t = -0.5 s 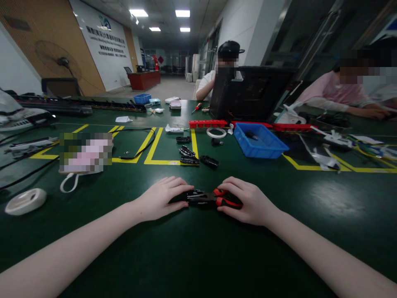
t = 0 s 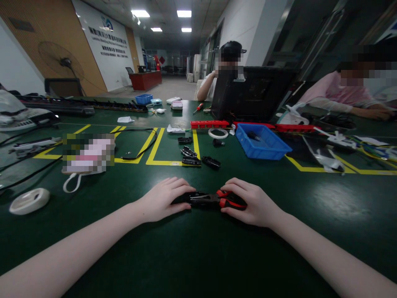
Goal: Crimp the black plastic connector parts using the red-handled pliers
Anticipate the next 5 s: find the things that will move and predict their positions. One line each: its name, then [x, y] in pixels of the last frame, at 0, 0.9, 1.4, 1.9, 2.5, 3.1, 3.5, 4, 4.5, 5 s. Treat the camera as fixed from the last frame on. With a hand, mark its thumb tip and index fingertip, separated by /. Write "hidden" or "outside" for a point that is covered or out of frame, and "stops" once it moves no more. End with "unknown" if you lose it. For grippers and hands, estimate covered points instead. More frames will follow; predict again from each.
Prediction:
black plastic connector: [198, 199] [197, 198] [196, 198] [196, 200] [195, 201] [193, 206] [193, 206] [192, 203] stops
left hand: [189, 205]/[197, 191] [189, 205]/[197, 189] [187, 198]/[193, 199] [188, 203]/[190, 204] stops

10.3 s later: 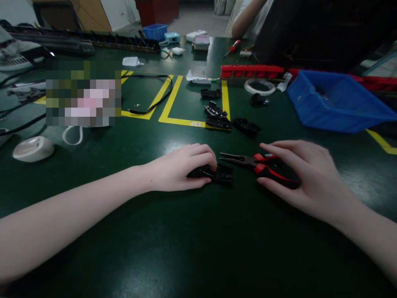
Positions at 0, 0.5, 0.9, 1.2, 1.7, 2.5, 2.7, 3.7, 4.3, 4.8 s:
black plastic connector: [218, 173] [213, 167] [212, 167] [211, 169] [210, 167] [213, 168] [213, 168] [212, 169] [214, 171] [215, 171]
left hand: [208, 179]/[214, 173] [209, 181]/[215, 160] [209, 180]/[214, 163] [210, 181]/[215, 167] [210, 180]/[218, 163] [209, 179]/[216, 162] [209, 179]/[215, 163] [210, 178]/[221, 165] [210, 177]/[220, 166] [209, 177]/[216, 165]
right hand: [263, 174]/[259, 149] [216, 172]/[213, 170] [218, 173]/[217, 176] [223, 170]/[217, 170] [224, 169]/[219, 173] [230, 168]/[223, 171] [229, 168]/[224, 173] [223, 171]/[218, 175] [227, 169]/[221, 171] [229, 169]/[223, 172]

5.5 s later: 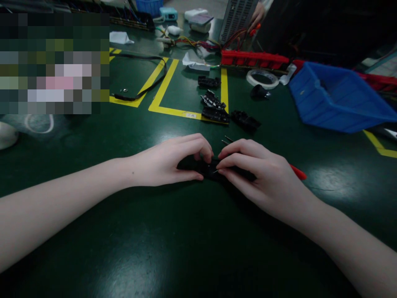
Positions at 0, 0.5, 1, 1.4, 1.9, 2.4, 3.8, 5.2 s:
black plastic connector: [210, 169] [209, 168] [209, 167] [208, 166] [208, 169] [215, 170] [224, 171] [215, 169]
left hand: [202, 176]/[208, 165] [203, 175]/[206, 166] [205, 175]/[205, 164] [206, 176]/[204, 163] [204, 179]/[205, 166] [204, 179]/[212, 164] [213, 190]/[219, 163] [204, 180]/[211, 175]
right hand: [225, 167]/[219, 172] [224, 169]/[217, 174] [217, 174]/[211, 178] [217, 173]/[211, 174] [220, 172]/[215, 179] [240, 161]/[231, 166] [253, 172]/[243, 170] [225, 169]/[216, 177]

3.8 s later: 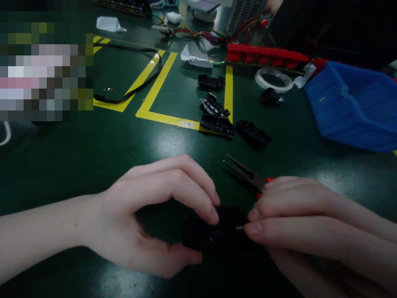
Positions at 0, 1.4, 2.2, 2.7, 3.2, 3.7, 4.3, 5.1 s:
red-handled needle-nose pliers: [268, 190] [268, 190] [268, 190] [268, 190] [268, 190] [270, 193] [278, 196] [278, 227]
black plastic connector: [220, 231] [209, 201] [208, 195] [209, 198] [211, 195] [216, 199] [216, 199] [214, 193]
left hand: [203, 258]/[214, 224] [194, 216]/[204, 209] [195, 206]/[198, 200] [194, 205]/[202, 197] [197, 202]/[208, 191] [196, 203]/[218, 197] [196, 205]/[218, 202] [195, 204]/[215, 201]
right hand: [263, 236]/[249, 234] [223, 207]/[211, 216] [218, 214]/[204, 204] unknown

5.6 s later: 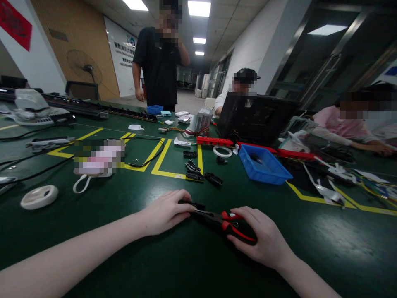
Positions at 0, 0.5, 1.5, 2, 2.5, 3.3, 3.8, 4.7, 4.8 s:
left hand: [187, 215]/[197, 211] [186, 213]/[196, 210] [186, 212]/[199, 201] [186, 211]/[200, 203] [184, 209]/[202, 205] [196, 220]/[202, 159] unknown

